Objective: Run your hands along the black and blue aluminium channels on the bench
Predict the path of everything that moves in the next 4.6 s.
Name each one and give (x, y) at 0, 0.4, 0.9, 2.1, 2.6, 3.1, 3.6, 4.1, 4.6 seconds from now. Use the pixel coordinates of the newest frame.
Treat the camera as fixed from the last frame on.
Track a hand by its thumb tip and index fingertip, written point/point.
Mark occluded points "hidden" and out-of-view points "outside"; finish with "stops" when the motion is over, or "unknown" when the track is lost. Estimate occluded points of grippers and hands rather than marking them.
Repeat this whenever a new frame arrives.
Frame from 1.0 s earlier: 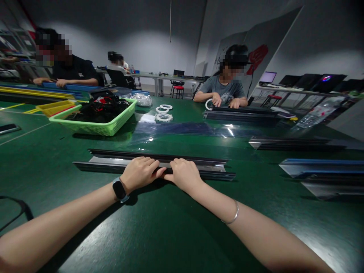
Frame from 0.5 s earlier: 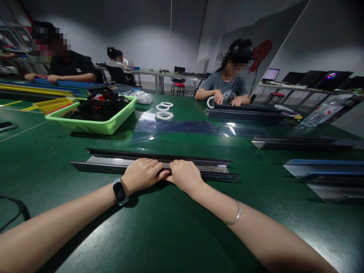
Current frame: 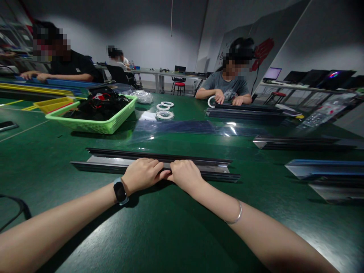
black aluminium channel with silver interior: (158, 166) (158, 166) (157, 166) (155, 167) (155, 166) (156, 167) (155, 166) (148, 165) (149, 165)
right hand: (166, 174)/(173, 170) (167, 175)/(172, 170) (168, 175)/(170, 170) (166, 175)/(169, 171) (166, 174)/(166, 166) (168, 173)/(166, 164) (168, 175)/(167, 168) (163, 174)/(172, 170) (164, 176)/(173, 170)

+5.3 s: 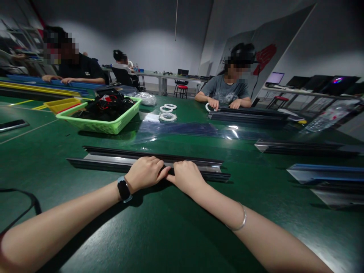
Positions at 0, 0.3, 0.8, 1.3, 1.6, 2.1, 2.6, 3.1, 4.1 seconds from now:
left hand: (168, 169)/(160, 170) (169, 171)/(160, 171) (169, 171)/(161, 171) (169, 172)/(164, 169) (170, 174)/(165, 169) stops
right hand: (167, 172)/(177, 172) (170, 173)/(177, 171) (169, 175)/(175, 169) (170, 175)/(174, 168) (171, 174)/(174, 169) (174, 173)/(174, 170) (175, 172)/(173, 169) (176, 173)/(170, 163) (172, 172)/(175, 170)

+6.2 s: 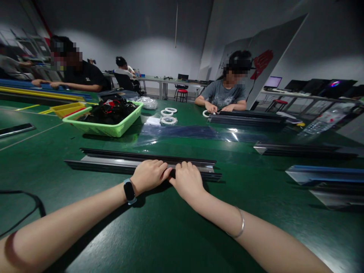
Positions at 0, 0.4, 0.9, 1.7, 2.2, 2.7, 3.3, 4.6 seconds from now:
right hand: (170, 175)/(179, 170) (171, 175)/(181, 172) (169, 175)/(180, 171) (171, 175)/(176, 171) (171, 175)/(175, 172) (171, 176)/(175, 170) (168, 177)/(171, 167) (167, 175)/(169, 163)

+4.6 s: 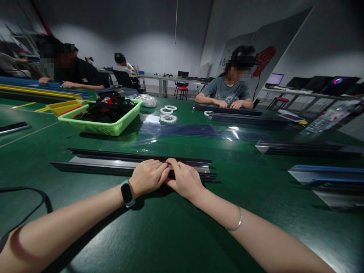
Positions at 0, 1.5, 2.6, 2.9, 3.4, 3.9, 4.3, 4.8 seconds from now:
black aluminium channel with silver interior: (138, 165) (130, 166) (126, 166) (126, 164) (123, 165) (120, 165) stops
right hand: (166, 176)/(168, 163) (166, 178)/(175, 171) (167, 177)/(177, 172) (171, 174)/(175, 172) (171, 172)/(175, 171) (166, 176)/(176, 172) (168, 176)/(174, 172) (170, 176)/(173, 171)

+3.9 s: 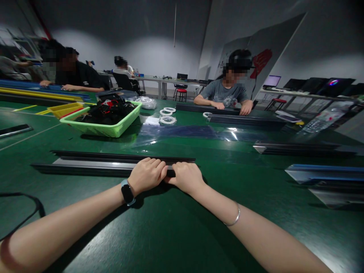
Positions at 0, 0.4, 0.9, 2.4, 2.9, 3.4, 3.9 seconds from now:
black aluminium channel with silver interior: (121, 165) (121, 165) (120, 165) (119, 164) (116, 165) (114, 165) (108, 165)
left hand: (166, 169)/(160, 172) (170, 172)/(163, 172) (169, 171)/(162, 171) (171, 171)/(162, 172) (172, 169)/(161, 171) (171, 175)/(166, 172) (172, 172)/(163, 173)

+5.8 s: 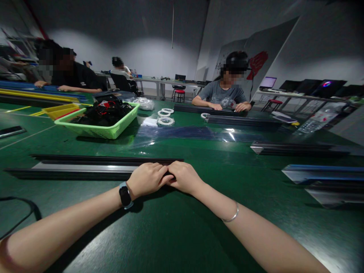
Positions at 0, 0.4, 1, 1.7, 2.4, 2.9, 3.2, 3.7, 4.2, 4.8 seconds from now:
black aluminium channel with silver interior: (105, 168) (105, 168) (108, 168) (112, 168) (118, 167) (124, 168) (126, 167) (127, 167) (137, 167) (138, 167)
left hand: (171, 177)/(164, 175) (171, 177)/(164, 174) (166, 174)/(158, 173) (165, 170)/(156, 173) (166, 171)/(157, 171) (167, 171)/(157, 172) (166, 170)/(156, 172) (165, 171)/(157, 171) (167, 171)/(157, 172) (164, 168)/(157, 171)
right hand: (166, 179)/(170, 176) (168, 178)/(170, 175) (167, 177)/(170, 172) (165, 181)/(168, 172) (169, 176)/(175, 172) (170, 180)/(173, 171) (166, 177)/(166, 169) (169, 174)/(168, 170) (171, 177)/(173, 170) (164, 173)/(168, 170)

